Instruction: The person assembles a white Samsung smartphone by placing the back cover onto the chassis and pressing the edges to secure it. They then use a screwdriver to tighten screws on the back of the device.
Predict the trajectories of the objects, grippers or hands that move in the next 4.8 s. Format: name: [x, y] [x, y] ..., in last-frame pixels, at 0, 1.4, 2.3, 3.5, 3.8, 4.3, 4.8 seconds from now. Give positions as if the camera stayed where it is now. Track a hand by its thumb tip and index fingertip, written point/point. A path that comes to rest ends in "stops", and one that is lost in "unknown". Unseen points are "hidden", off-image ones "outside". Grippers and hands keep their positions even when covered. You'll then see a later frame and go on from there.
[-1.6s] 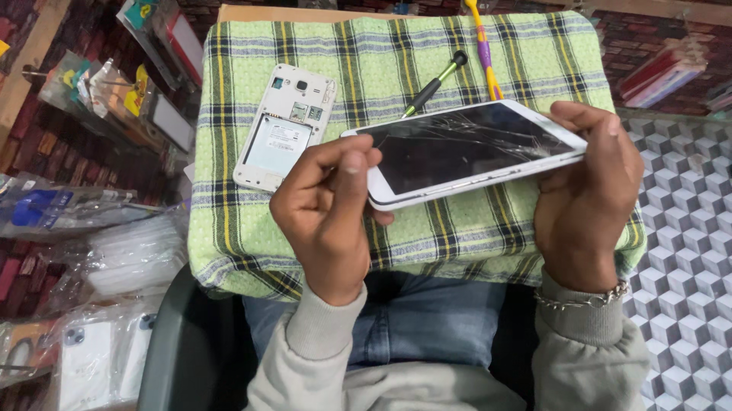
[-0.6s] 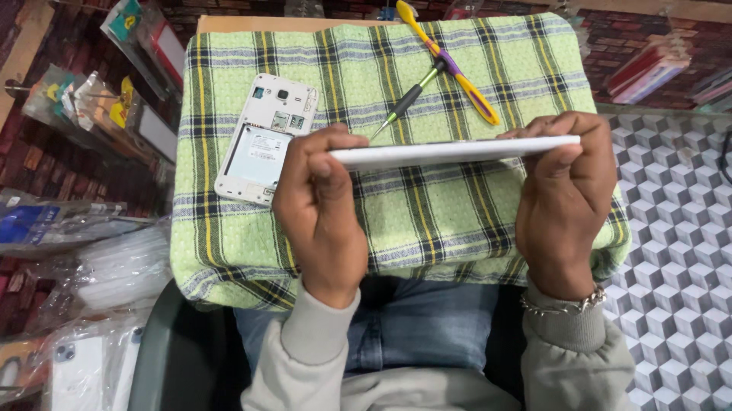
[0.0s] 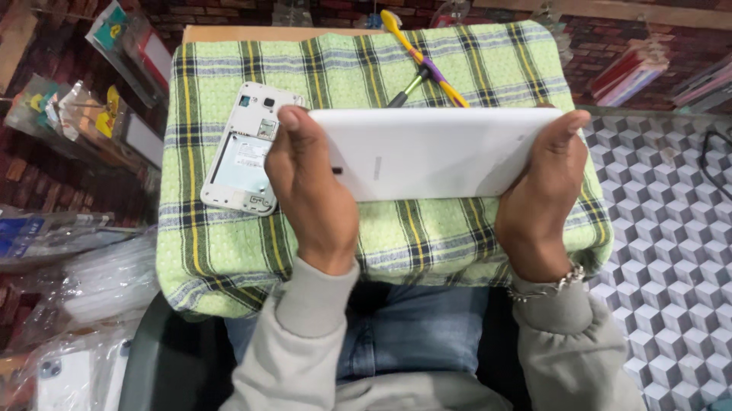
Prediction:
white tablet with cracked screen: [432, 153] [376, 186] [542, 87] [518, 198] [530, 183] [464, 147] [369, 125]
green and black screwdriver: [405, 94] [405, 94] [405, 94] [376, 87] [260, 76] [241, 139] [272, 145]
left hand: [285, 116]/[325, 156] [333, 155]/[340, 122] [347, 37]/[335, 32] [314, 104]/[309, 107] [212, 47]/[209, 68] [164, 29]/[175, 45] [237, 43]/[234, 51]
right hand: [588, 121]/[521, 144] [418, 218]/[449, 168] [631, 0]/outside [536, 115]/[536, 105] [584, 108]/[585, 97] [537, 108]/[547, 85] [409, 81]/[426, 40]

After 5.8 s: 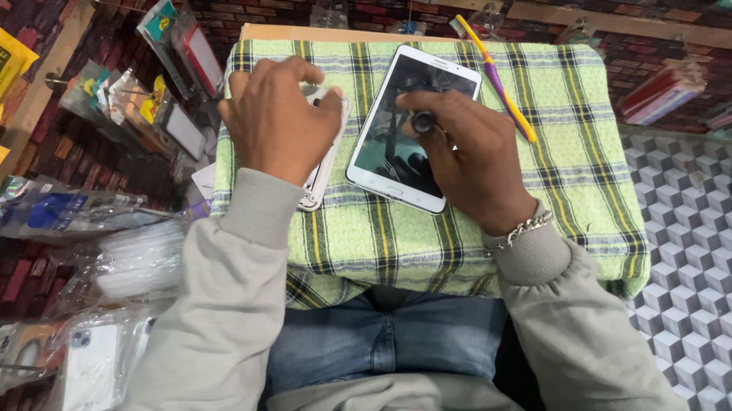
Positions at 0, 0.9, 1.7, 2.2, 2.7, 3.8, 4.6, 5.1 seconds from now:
green and black screwdriver: [421, 123] [434, 130] [426, 132] [430, 124] [377, 161] [409, 125] [424, 110] [421, 110]
white smartphone with exposed back: [309, 146] [309, 145] [297, 132] [297, 95] [311, 90] [311, 91] [299, 102] [311, 115]
left hand: [331, 97]/[315, 84] [329, 72]/[305, 76] [297, 44]/[281, 57] [307, 58]/[272, 44] [325, 69]/[286, 35] [321, 67]/[287, 39] [337, 102]/[326, 68] [359, 115]/[350, 101]
right hand: [416, 123]/[407, 106] [447, 101]/[438, 112] [421, 116]/[426, 119] [422, 118]/[437, 106] [370, 173]/[370, 147] [422, 151]/[412, 126] [455, 131]/[433, 108] [450, 127]/[431, 104]

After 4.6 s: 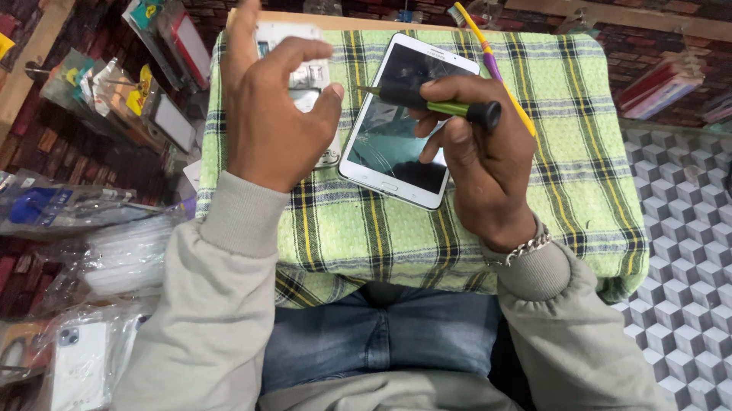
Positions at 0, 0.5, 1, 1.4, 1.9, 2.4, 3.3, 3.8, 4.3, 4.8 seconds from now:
white tablet with cracked screen: [409, 121] [409, 121] [409, 121] [409, 121] [409, 121] [422, 119] [464, 109] [456, 112] stops
green and black screwdriver: [426, 103] [422, 102] [425, 100] [416, 134] [399, 176] [428, 231] [549, 169] [430, 89] [423, 90] [418, 64]
white smartphone with exposed back: [295, 94] [307, 106] [307, 106] [307, 106] [307, 106] [307, 106] [307, 106] [325, 120] [349, 138] [346, 133]
left hand: [334, 93]/[323, 58] [357, 107]/[348, 93] [351, 102]/[347, 101] [343, 107]/[341, 105] [335, 95]/[331, 91] [349, 101]/[347, 98] [327, 85]/[318, 64] [324, 119]/[302, 43] [352, 124]/[338, 88] [349, 78]/[353, 85]
right hand: [457, 125]/[435, 100] [452, 121]/[432, 97] [453, 121]/[434, 95] [425, 140]/[417, 126] [379, 183]/[387, 174] [398, 225]/[379, 206] [633, 132]/[501, 170] [412, 100]/[410, 75] [460, 52]/[465, 30] [458, 48]/[482, 0]

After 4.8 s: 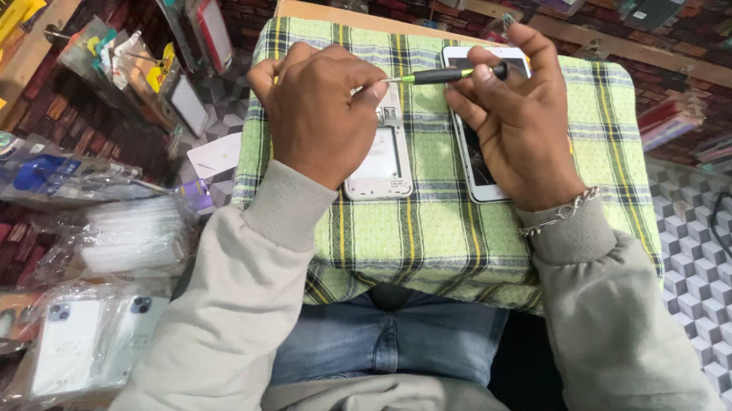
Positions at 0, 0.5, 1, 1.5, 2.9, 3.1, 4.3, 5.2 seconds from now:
green and black screwdriver: [446, 75] [472, 67] [471, 62] [472, 64] [473, 69] [473, 70] [430, 108] [428, 110]
left hand: [381, 80]/[383, 87] [411, 121]/[410, 128] [405, 128]/[408, 125] [365, 105]/[376, 100] [407, 136]/[402, 127] [401, 135]/[400, 129] [367, 95]/[369, 95] [367, 128]/[385, 117]
right hand: [488, 64]/[513, 22] [491, 57]/[530, 11] [453, 69]/[539, 9] [456, 69]/[525, 15] [473, 66]/[539, 22] [472, 66]/[539, 17] [416, 116]/[462, 49] [414, 122]/[463, 53]

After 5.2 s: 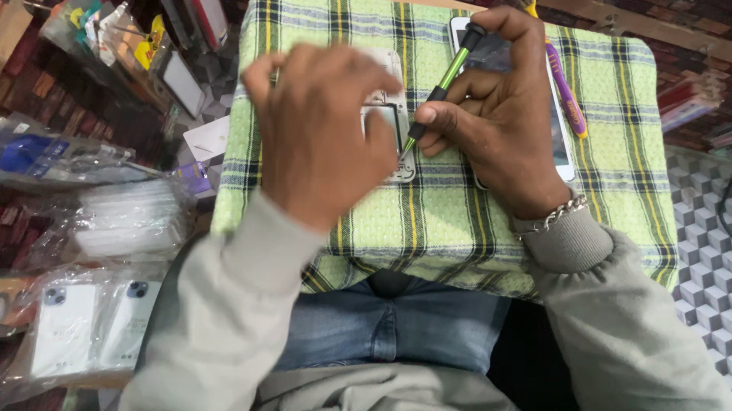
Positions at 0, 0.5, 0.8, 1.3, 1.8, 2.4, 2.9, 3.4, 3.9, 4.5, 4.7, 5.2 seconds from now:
green and black screwdriver: [439, 94] [439, 94] [445, 108] [445, 105] [447, 96] [446, 91] [447, 92] [449, 90] [448, 92] stops
left hand: [374, 112]/[393, 100] [373, 177]/[391, 154] [362, 168]/[382, 153] [362, 165]/[382, 156] [363, 165]/[382, 156] [361, 161]/[379, 155] [370, 168]/[385, 159] [372, 176]/[388, 174] [374, 178]/[385, 179] stops
right hand: [424, 107]/[480, 32] [428, 102]/[484, 29] [430, 113]/[472, 42] [433, 110]/[478, 40] [437, 94]/[490, 27] [436, 97]/[494, 13] [435, 101]/[490, 17] [439, 97]/[504, 5] [441, 98]/[511, 4] [441, 99]/[510, 9] [439, 99]/[509, 8] [438, 100]/[531, 3]

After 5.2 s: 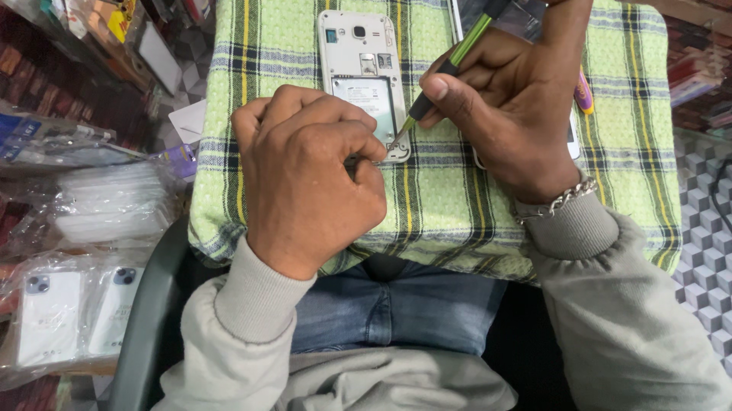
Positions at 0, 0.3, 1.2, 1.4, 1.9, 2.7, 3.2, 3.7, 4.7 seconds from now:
green and black screwdriver: [447, 69] [446, 72] [428, 99] [425, 106] [428, 100] [420, 92] [413, 94] [440, 88] [414, 83]
left hand: [362, 161]/[372, 162] [363, 160]/[373, 164] [357, 165]/[366, 159] [354, 156]/[363, 154] [339, 145]/[355, 140] [347, 150]/[363, 146] [347, 146]/[363, 139] [344, 144]/[365, 136] [341, 142]/[359, 139]
right hand: [433, 73]/outside [436, 80]/outside [401, 144]/[492, 47] [398, 132]/[478, 36] [399, 153]/[490, 48] [374, 130]/[466, 27] [402, 112]/[458, 33] [417, 124]/[493, 35] [432, 109]/[488, 24]

